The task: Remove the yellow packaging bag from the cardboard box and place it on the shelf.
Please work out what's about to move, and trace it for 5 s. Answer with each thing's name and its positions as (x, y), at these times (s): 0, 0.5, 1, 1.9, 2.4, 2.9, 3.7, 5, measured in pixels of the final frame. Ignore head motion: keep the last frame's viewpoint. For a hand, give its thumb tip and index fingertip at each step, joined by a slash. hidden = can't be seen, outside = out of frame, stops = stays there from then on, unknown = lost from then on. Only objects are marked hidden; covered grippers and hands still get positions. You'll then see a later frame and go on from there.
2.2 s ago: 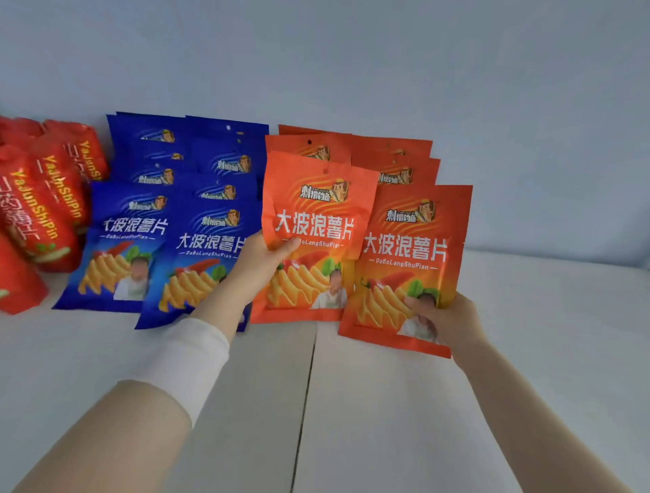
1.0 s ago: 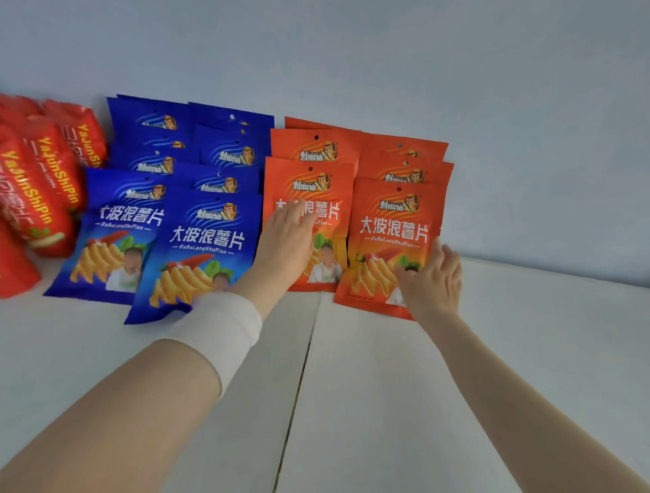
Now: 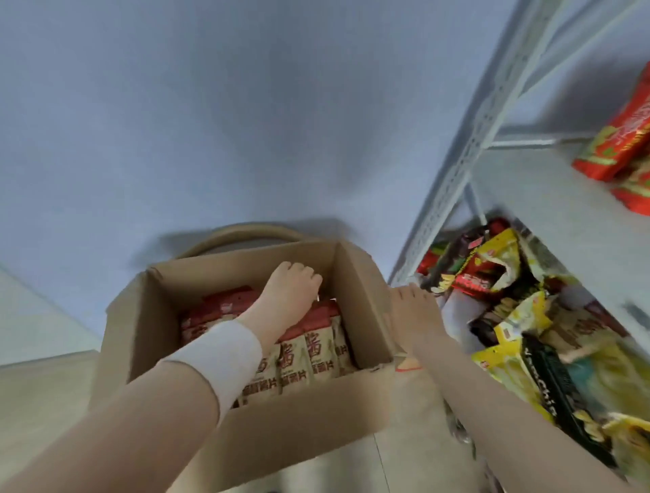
yellow Majiang chip bag: (262, 374) (262, 374) (202, 359) (199, 296) (294, 262) outside hidden hidden
yellow Majiang chip bag: (320, 348) (320, 348) (291, 363) (294, 325) (412, 344) hidden hidden hidden
left hand: (310, 288)/(313, 276) (207, 364)/(199, 351) (217, 388)/(178, 394) (217, 334)/(211, 327) (309, 289)/(303, 269) outside unknown
right hand: (386, 305)/(390, 284) (299, 361)/(308, 354) (289, 381)/(314, 361) (293, 350)/(305, 345) (395, 377)/(405, 376) outside unknown

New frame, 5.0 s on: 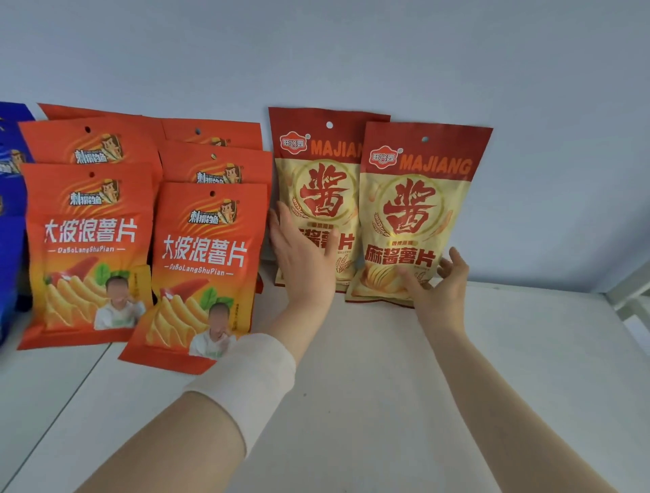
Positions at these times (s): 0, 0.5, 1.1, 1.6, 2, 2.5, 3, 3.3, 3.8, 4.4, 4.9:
yellow Majiang chip bag: (320, 198) (326, 119) stops
yellow Majiang chip bag: (411, 213) (429, 141) stops
left hand: (335, 227)/(278, 201) (272, 391)/(273, 357) unknown
right hand: (398, 265)/(448, 249) (344, 408)/(361, 345) unknown

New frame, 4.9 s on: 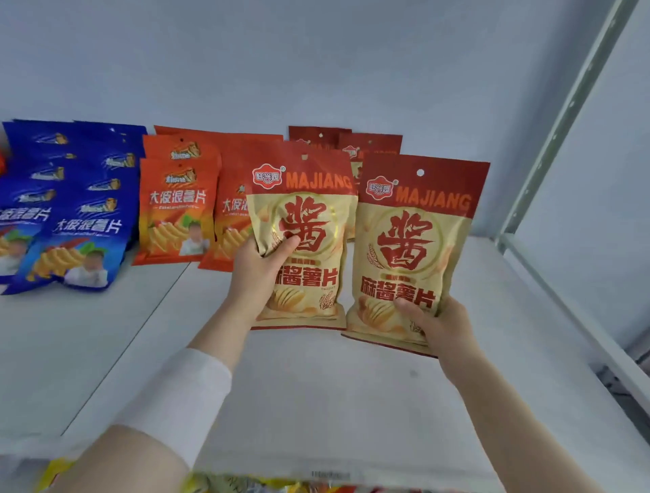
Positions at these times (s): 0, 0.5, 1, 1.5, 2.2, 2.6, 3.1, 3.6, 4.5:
yellow Majiang chip bag: (302, 236) (315, 188) (320, 183) (319, 184) (307, 187) stops
yellow Majiang chip bag: (411, 252) (375, 198) (374, 197) stops
left hand: (298, 236)/(290, 227) (313, 189)/(305, 184) (316, 190)/(291, 167) (318, 194)/(310, 171) (39, 406)/(54, 362) unknown
right hand: (392, 300)/(402, 292) (368, 228)/(374, 225) (366, 226)/(386, 224) (370, 224)/(405, 211) (141, 387)/(142, 334) outside outside outside outside

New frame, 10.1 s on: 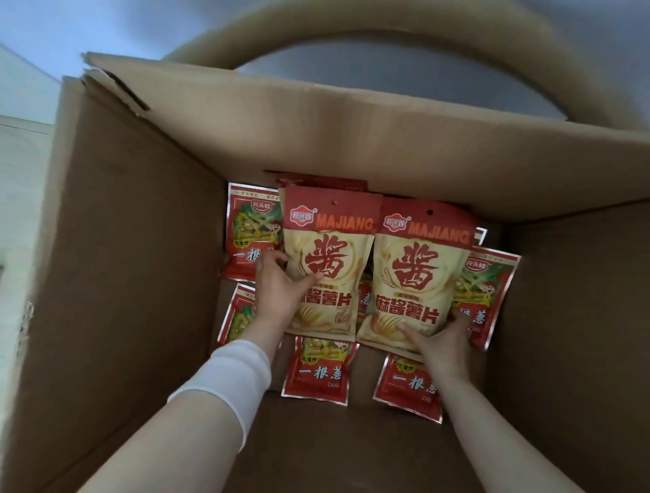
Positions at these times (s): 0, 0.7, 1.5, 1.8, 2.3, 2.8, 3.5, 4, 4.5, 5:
yellow Majiang chip bag: (327, 262) (357, 342) hidden hidden hidden hidden hidden hidden hidden hidden
yellow Majiang chip bag: (414, 276) outside hidden hidden hidden hidden hidden hidden hidden hidden
left hand: (321, 274)/(288, 258) (356, 422)/(336, 348) unknown
right hand: (397, 325)/(444, 310) outside unknown

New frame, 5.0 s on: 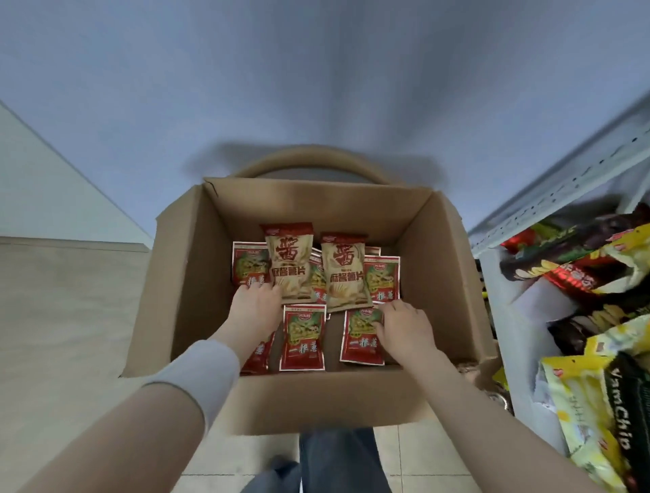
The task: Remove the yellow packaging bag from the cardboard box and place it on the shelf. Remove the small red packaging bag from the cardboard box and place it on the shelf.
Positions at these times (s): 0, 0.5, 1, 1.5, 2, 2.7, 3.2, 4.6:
yellow Majiang chip bag: (291, 262) (291, 258) (294, 258) (277, 236) (400, 256) hidden hidden hidden
yellow Majiang chip bag: (345, 271) (343, 262) (347, 268) (367, 268) (565, 423) hidden hidden hidden
left hand: (279, 301)/(279, 289) (289, 258)/(271, 257) (294, 264)/(290, 260) (282, 247)/(276, 248) (395, 271)/(392, 269) unknown
right hand: (374, 317)/(378, 303) (350, 287)/(365, 280) (343, 287)/(351, 286) (360, 297)/(363, 292) (494, 443)/(500, 418) unknown

